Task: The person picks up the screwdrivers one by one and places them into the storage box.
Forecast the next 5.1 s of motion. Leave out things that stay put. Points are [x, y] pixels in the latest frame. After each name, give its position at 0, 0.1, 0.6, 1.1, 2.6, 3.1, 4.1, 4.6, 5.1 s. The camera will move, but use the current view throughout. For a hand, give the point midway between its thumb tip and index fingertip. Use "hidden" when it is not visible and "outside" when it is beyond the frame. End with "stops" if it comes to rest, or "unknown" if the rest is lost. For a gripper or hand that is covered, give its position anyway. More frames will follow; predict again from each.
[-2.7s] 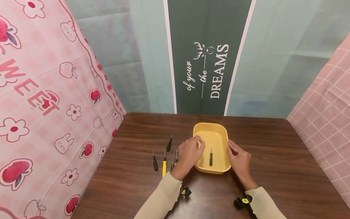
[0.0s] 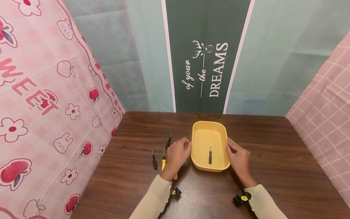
left hand: [194, 145] [193, 145] [190, 146] [186, 147] [172, 150] [169, 150] [165, 152] [164, 153] [159, 154]

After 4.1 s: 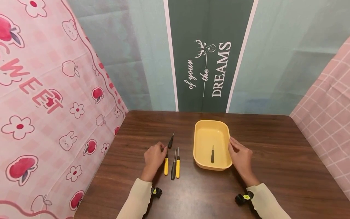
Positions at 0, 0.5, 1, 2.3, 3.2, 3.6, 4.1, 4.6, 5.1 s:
left hand: [168, 150] [167, 152] [162, 152] [160, 155] [159, 160] [159, 160] [159, 160] [160, 158] [162, 157]

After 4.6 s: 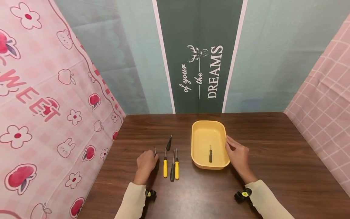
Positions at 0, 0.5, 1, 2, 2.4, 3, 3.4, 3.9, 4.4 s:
small black-handled screwdriver: [156, 158] [159, 157] [161, 156] [163, 155] [165, 155] [166, 155] [168, 154] [170, 153] [172, 152]
left hand: [158, 160] [161, 159] [162, 158] [165, 156] [166, 156] [168, 155] [170, 154] [172, 153] [175, 152]

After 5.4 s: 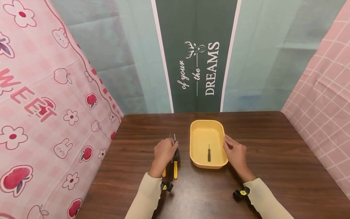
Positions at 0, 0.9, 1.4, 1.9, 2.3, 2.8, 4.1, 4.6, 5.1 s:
small black-handled screwdriver: [177, 148] [180, 148] [184, 147] [187, 147] [187, 147] [189, 146] [194, 147] [197, 147] [199, 148]
left hand: [178, 147] [183, 146] [186, 146] [189, 146] [190, 146] [191, 146] [196, 146] [200, 146] [202, 146]

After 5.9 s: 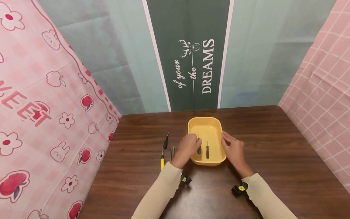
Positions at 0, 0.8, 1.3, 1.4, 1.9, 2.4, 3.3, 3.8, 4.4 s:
small black-handled screwdriver: [199, 145] [202, 147] [203, 148] [203, 149] [204, 149] [204, 150] stops
left hand: [201, 144] [204, 145] [205, 147] [206, 147] [206, 148] stops

